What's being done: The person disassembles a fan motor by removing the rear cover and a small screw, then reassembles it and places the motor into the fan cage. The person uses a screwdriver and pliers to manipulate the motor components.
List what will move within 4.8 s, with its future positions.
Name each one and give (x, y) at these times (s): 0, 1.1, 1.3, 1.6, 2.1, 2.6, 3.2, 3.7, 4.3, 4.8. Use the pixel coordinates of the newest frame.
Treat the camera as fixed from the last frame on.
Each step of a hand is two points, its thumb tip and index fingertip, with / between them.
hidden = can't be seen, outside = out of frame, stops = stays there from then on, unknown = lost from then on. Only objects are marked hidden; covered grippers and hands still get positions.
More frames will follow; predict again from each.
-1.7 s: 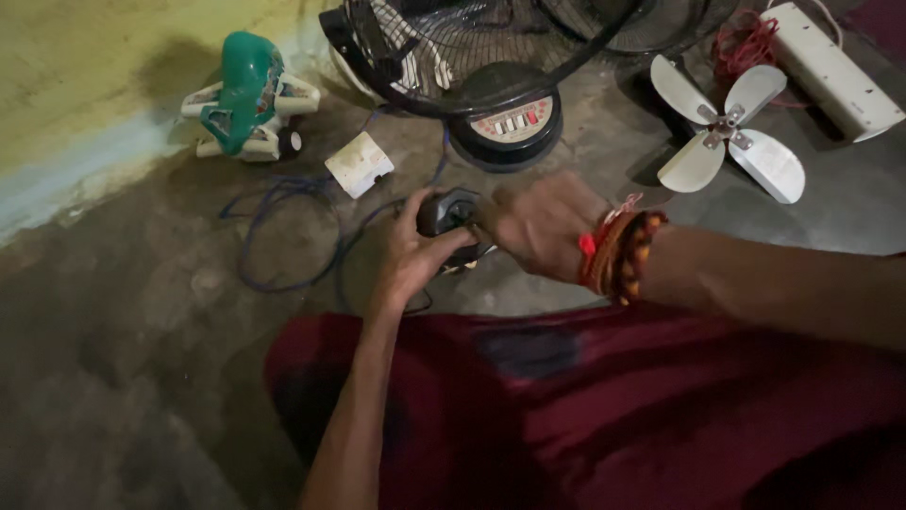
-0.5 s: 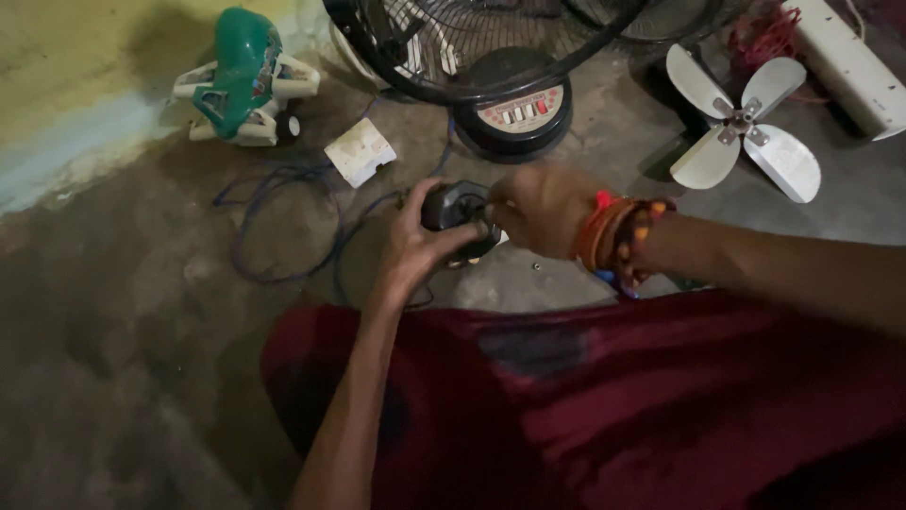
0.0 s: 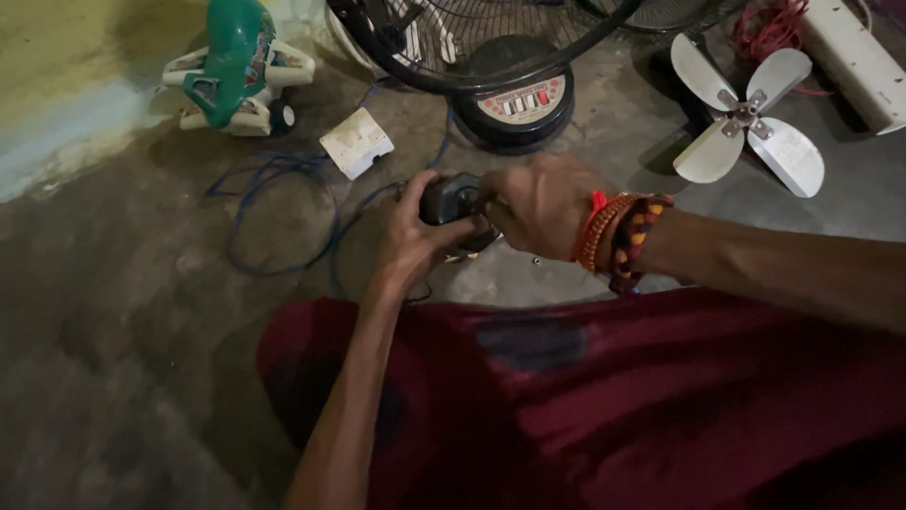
black fan motor with white capacitor: (457, 210) (466, 218) (464, 216) (462, 221) (460, 212) (455, 197) (458, 190) stops
left hand: (478, 229)/(450, 181) (480, 272)/(418, 175) (467, 260)/(420, 174) (467, 265)/(416, 182) (440, 276)/(382, 187) (420, 216)/(416, 189) (435, 214)/(414, 190) (434, 213)/(410, 190) (435, 214)/(412, 192) (444, 213)/(412, 187)
right hand: (498, 211)/(496, 199) (522, 241)/(528, 166) (476, 262)/(482, 169) (477, 260)/(477, 175) (482, 256)/(495, 160) (562, 239)/(564, 209) (560, 240)/(557, 223) stops

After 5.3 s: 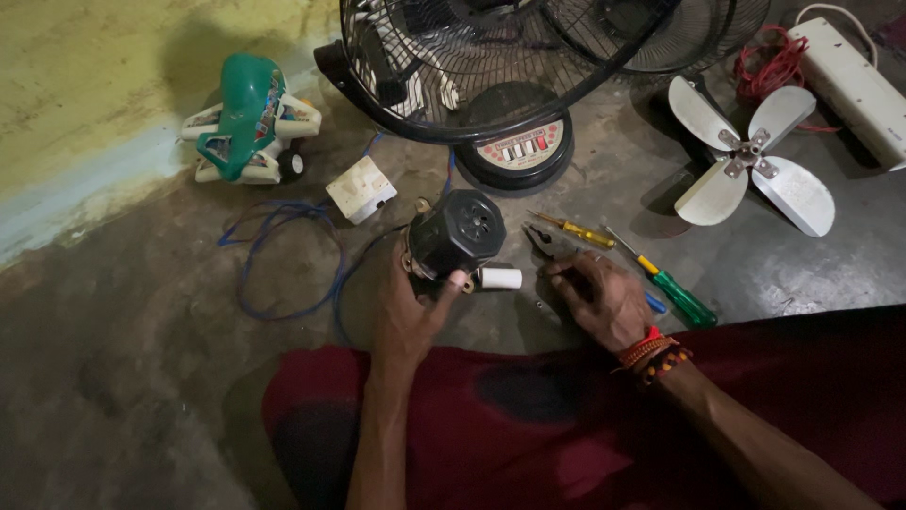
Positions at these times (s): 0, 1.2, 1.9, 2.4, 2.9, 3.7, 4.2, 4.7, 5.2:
black fan motor with white capacitor: (456, 235) (414, 225) (368, 231) (355, 232) (274, 247) (497, 217) (621, 219) (700, 193) (729, 200)
left hand: (459, 278)/(412, 235) (453, 227)/(370, 199) (353, 215)/(336, 220) (339, 220)/(321, 219) (253, 241)/(218, 226) (491, 195)/(451, 200) (645, 195)/(597, 204) (558, 268)/(536, 237) (599, 294)/(582, 269)
right hand: (557, 283)/(552, 271) (590, 256)/(596, 239) (566, 310)/(557, 277) (557, 312)/(551, 277) (477, 262)/(469, 249) (626, 277)/(611, 207) (708, 211)/(658, 199) (783, 189)/(692, 187) (788, 194)/(707, 186)

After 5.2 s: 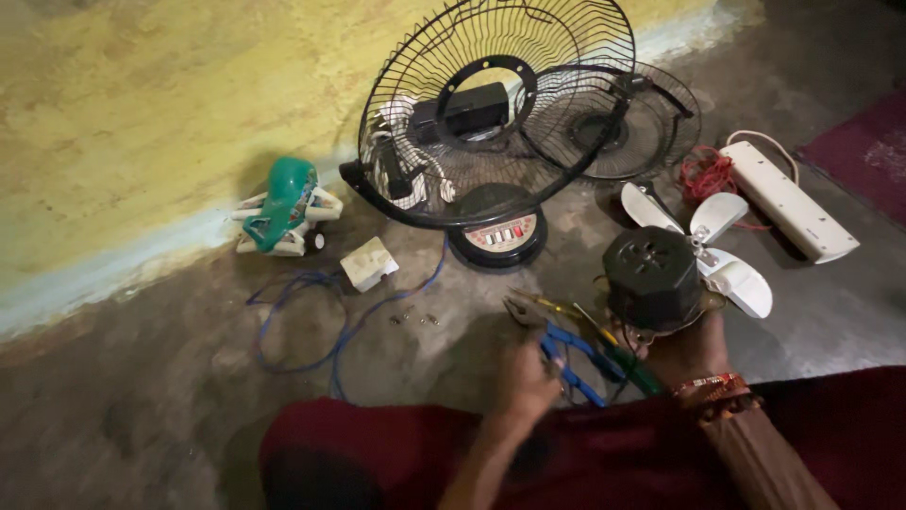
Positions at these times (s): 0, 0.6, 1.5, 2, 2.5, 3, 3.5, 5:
black fan motor with white capacitor: (654, 280) (591, 317) (574, 329) (574, 328) (588, 330) (612, 286) (588, 286) (480, 338)
blue-handled pliers: (559, 340) (559, 340) (559, 340) (559, 340) (559, 340) (559, 340) hidden (526, 297)
left hand: (556, 356)/(543, 335) (382, 312)/(384, 293) (397, 327)/(392, 318) (413, 326)/(399, 311) (528, 321)/(529, 332) (467, 370)/(442, 352) (467, 365)/(434, 337) (471, 329)/(448, 325)
right hand: (696, 278)/(638, 269) (637, 291)/(581, 296) (615, 299)/(567, 309) (614, 302)/(567, 308) (628, 309)/(590, 297) (668, 262)/(628, 250) (638, 267)/(591, 255) (544, 313)/(535, 302)

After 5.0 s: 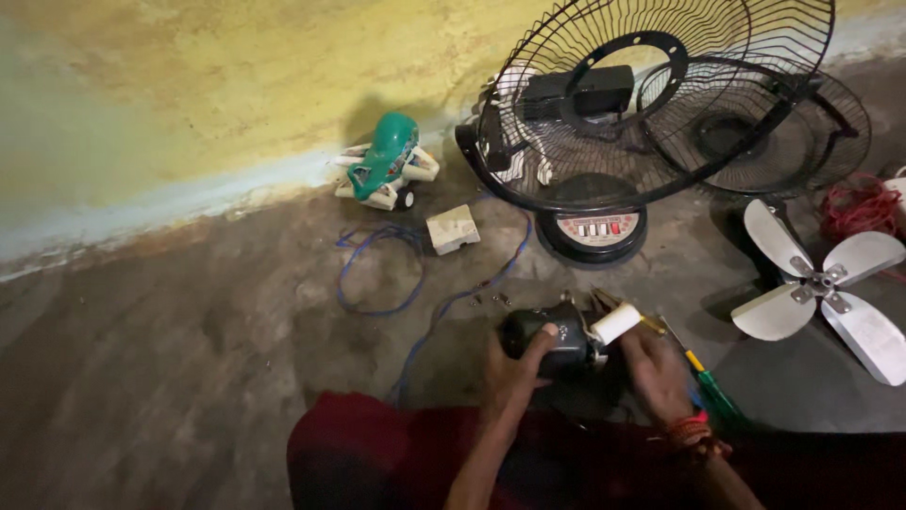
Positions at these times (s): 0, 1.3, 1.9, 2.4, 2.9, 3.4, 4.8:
black fan motor with white capacitor: (552, 340) (523, 329) (557, 326) (555, 326) (566, 332) (559, 326) (569, 321)
blue-handled pliers: (612, 309) (685, 323) (678, 307) stops
white square socket box: (453, 229) (453, 229) (453, 229) (455, 229) (434, 203) (426, 222) (437, 232)
looped blue wire: (382, 269) (382, 269) (382, 269) (382, 269) (383, 270) (353, 263) (383, 276)
left hand: (547, 331)/(519, 319) (535, 320)/(489, 308) (564, 311)/(524, 297) (460, 252)/(442, 224) (429, 221)/(408, 182) (409, 238)/(406, 235) (494, 306)/(478, 287)
right hand: (627, 330)/(616, 314) (680, 349)/(724, 332) (624, 337)/(635, 313) (580, 294)/(584, 277) (573, 282)/(566, 284) (584, 288)/(575, 286) (544, 397)/(538, 359)

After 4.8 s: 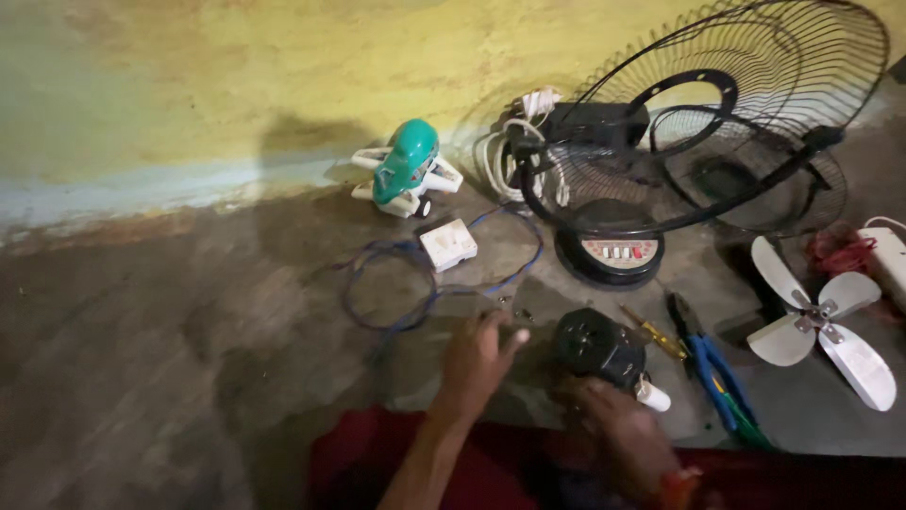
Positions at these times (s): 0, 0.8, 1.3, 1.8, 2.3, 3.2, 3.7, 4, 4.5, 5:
black fan motor with white capacitor: (600, 350) (624, 325) (702, 278) (732, 261) (761, 247) (785, 254) (748, 258) (734, 265) (708, 242) (717, 212)
large black wire fan cage: (699, 116) (699, 116) (699, 116) (699, 116) (699, 116) (699, 116) (649, 141) (619, 202) (626, 232) (710, 207)
left hand: (524, 332)/(504, 313) (649, 321)/(592, 284) (730, 221)/(666, 236) (742, 165)/(701, 171) (762, 227)/(704, 219) (573, 249)/(555, 245) (546, 250)/(536, 248) (537, 263)/(534, 271) (545, 307)/(526, 303) (708, 6)/(674, 68)
right hand: (575, 426)/(570, 387) (676, 325)/(661, 312) (785, 283)/(717, 277) (809, 290)/(752, 279) (829, 280)/(787, 271) (855, 288)/(821, 281) (813, 289)/(779, 284) (800, 298)/(763, 290) (782, 290)/(749, 281) (769, 246)/(735, 247)

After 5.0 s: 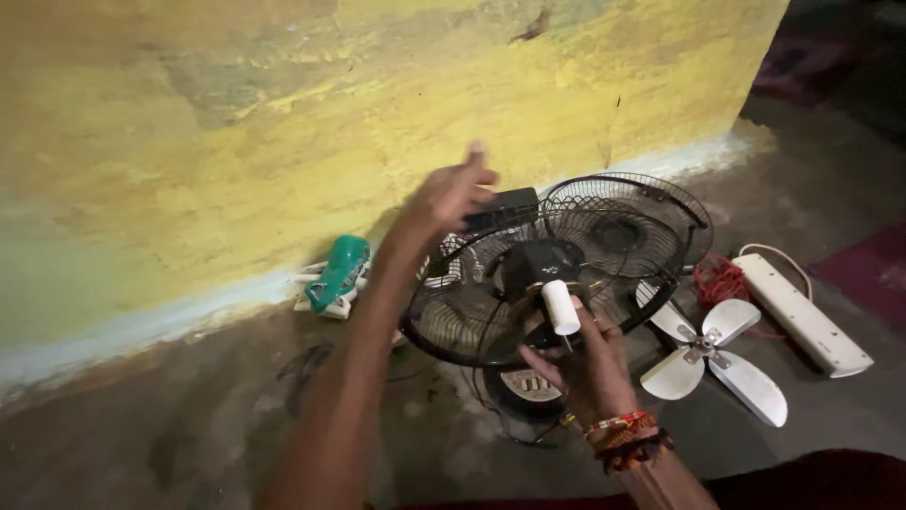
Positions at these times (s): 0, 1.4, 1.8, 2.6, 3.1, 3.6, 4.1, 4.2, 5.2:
black fan motor with white capacitor: (545, 283) (520, 284) (523, 282) (524, 284) (532, 283) (531, 283) stops
left hand: (477, 154)/(490, 182) (525, 204)/(526, 208) (522, 204)/(524, 215) (518, 204)/(533, 212) (518, 202)/(532, 212) (517, 200)/(530, 218) (514, 197)/(526, 211) (516, 198)/(527, 211) (514, 202)/(527, 222)
right hand: (578, 308)/(567, 308) (549, 274)/(531, 268) (551, 268)/(545, 269) (551, 268)/(549, 281) (550, 296)/(559, 292) (548, 294)/(560, 293) (547, 293)/(558, 292) (547, 291)/(557, 292) (549, 284)/(531, 276)

